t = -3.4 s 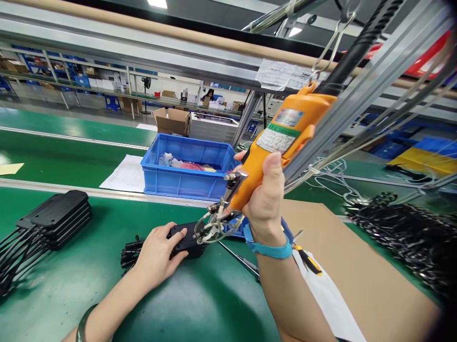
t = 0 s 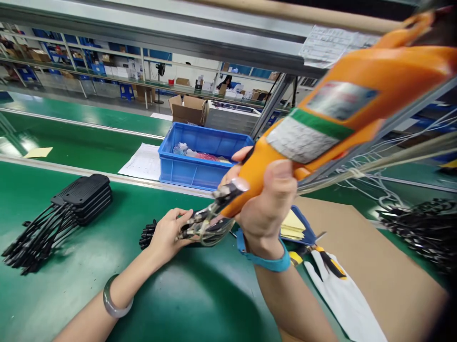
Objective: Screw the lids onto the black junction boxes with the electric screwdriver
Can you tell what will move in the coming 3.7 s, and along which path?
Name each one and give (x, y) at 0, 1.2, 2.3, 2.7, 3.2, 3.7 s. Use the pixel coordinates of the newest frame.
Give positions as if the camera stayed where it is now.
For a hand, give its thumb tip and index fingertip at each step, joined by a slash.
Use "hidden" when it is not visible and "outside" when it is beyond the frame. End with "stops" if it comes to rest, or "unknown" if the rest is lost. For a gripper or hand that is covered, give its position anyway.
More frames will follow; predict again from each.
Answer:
orange electric screwdriver: (303, 138) (314, 157) (286, 141) (290, 147) (267, 109) (224, 129)
black junction box with cables: (191, 231) (171, 205) stops
left hand: (195, 234)/(195, 212) (194, 242)/(201, 223) stops
right hand: (285, 155)/(241, 156) (304, 172)/(266, 171) (294, 145)/(254, 155) (293, 155)/(255, 159) (269, 115)/(227, 128) (219, 136)/(200, 153)

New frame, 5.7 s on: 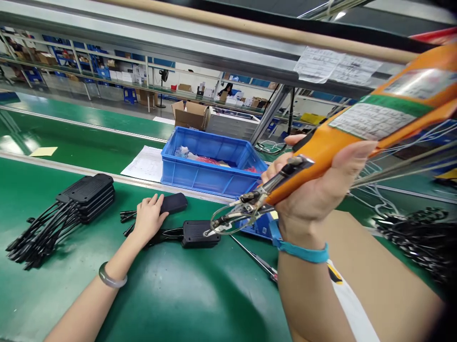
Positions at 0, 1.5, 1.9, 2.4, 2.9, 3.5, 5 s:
orange electric screwdriver: (361, 123) (324, 128) (276, 153) (275, 162) (256, 129) (219, 146) (271, 173)
left hand: (167, 209)/(165, 195) (191, 248)/(199, 227) (192, 249)/(199, 228) (187, 252)/(200, 227) (194, 247)/(201, 226) (193, 249)/(200, 227) (192, 238)/(195, 219)
right hand: (376, 137)/(291, 140) (324, 138)/(275, 141) (274, 162)/(247, 162) (273, 170)/(248, 167) (255, 138)/(227, 141) (208, 157)/(200, 168) (253, 184)/(235, 176)

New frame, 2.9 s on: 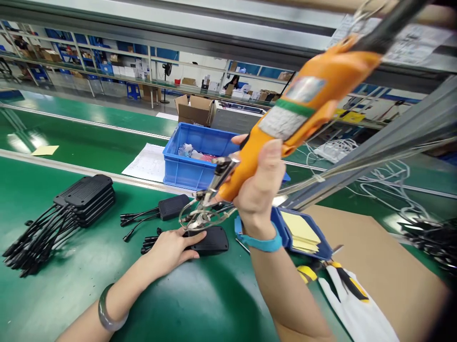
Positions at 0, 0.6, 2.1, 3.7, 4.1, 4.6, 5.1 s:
orange electric screwdriver: (278, 125) (228, 146) (300, 184) (349, 181) (305, 152) (276, 164) (355, 145)
black junction box with cables: (208, 239) (207, 239) (204, 240) (175, 202) stops
left hand: (198, 255)/(205, 232) (196, 257)/(204, 232) (196, 244)/(199, 223) (196, 252)/(202, 235) (196, 253)/(202, 234) (197, 253)/(202, 235) (192, 252)/(206, 234)
right hand: (278, 138)/(238, 140) (215, 161)/(205, 171) (275, 198)/(248, 184) (335, 194)/(287, 180) (309, 162)/(267, 158) (271, 171)/(247, 172) (341, 165)/(288, 155)

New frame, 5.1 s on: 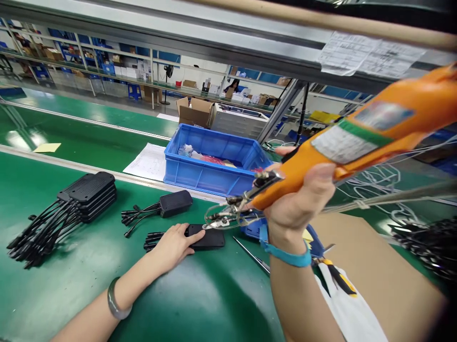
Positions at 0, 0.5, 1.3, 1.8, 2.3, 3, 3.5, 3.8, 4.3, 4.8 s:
orange electric screwdriver: (336, 147) (247, 157) (346, 132) (267, 172) (264, 186) (309, 171) (288, 189) (297, 200) (292, 163) (272, 172)
black junction box with cables: (206, 236) (208, 235) (209, 237) (205, 239) (203, 238) (179, 198) stops
left hand: (191, 249)/(204, 232) (198, 248)/(208, 231) (201, 250)/(203, 228) (203, 250)/(199, 225) (201, 245)/(201, 227) (184, 223)/(189, 210) (196, 251)/(202, 233) stops
right hand: (325, 164)/(280, 155) (239, 165)/(222, 164) (321, 156)/(275, 149) (255, 185)/(235, 180) (226, 199)/(227, 192) (290, 180)/(272, 175) (267, 195)/(257, 194) (273, 207)/(264, 199) (298, 176)/(262, 166) (270, 181)/(248, 180)

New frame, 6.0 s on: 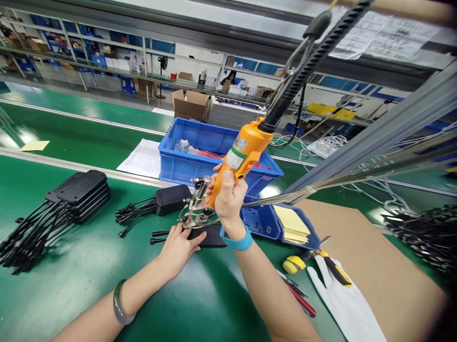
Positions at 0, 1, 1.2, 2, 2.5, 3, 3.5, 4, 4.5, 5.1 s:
orange electric screwdriver: (237, 160) (274, 170) (259, 178) (405, 147) (269, 131) stops
black junction box with cables: hidden hidden hidden hidden hidden (180, 239) (192, 265) (207, 233) (214, 234) (204, 244)
black junction box with cables: hidden hidden hidden hidden hidden (181, 232) (193, 253) (198, 229) (206, 232) (192, 241)
black junction box with cables: hidden hidden hidden hidden hidden (183, 227) (196, 246) (192, 230) (199, 232) (189, 236)
black junction box with cables: (173, 196) (173, 196) (173, 196) (173, 196) (179, 209) (184, 219) (196, 234) (184, 226) (190, 230) (185, 234)
black junction box with cables: (208, 236) (205, 235) (205, 235) (189, 204) (176, 196) (185, 210) (195, 222) (175, 223) (179, 228) (180, 232)
left hand: (198, 246)/(205, 232) (200, 251)/(198, 226) (200, 250)/(199, 226) (178, 217)/(179, 194) (173, 202)/(172, 194) (160, 239)/(180, 202) (176, 251)/(187, 211) (171, 214)/(194, 226) (178, 234)/(190, 240) (189, 253)/(194, 235)
right hand: (228, 169)/(216, 171) (265, 182)/(240, 172) (249, 190)/(230, 183) (400, 175)/(302, 155) (275, 178)/(284, 162) (180, 254)/(193, 203) (198, 261)/(207, 219) (236, 241)/(217, 220) (221, 256)/(210, 226) (195, 276)/(216, 228)

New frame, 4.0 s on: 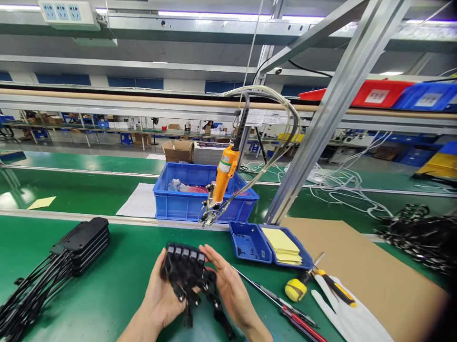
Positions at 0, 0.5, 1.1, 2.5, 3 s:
black junction box with cables: (201, 264) (207, 263) (200, 276) (214, 273) (215, 272)
black junction box with cables: (193, 261) (199, 262) (188, 275) (205, 271) (206, 272)
black junction box with cables: (185, 259) (191, 262) (183, 270) (194, 271) (197, 273)
black junction box with cables: (178, 257) (183, 260) (179, 266) (185, 268) (189, 271)
black junction box with cables: (170, 256) (173, 261) (175, 266) (177, 267) (180, 271)
left hand: (167, 250)/(188, 258) (173, 268)/(186, 274) (185, 287)/(191, 271) (184, 277)/(191, 273) (187, 283)/(191, 268)
right hand: (224, 265)/(207, 248) (215, 284)/(204, 257) (193, 313)/(209, 258) (201, 296)/(217, 259) (194, 298)/(223, 258)

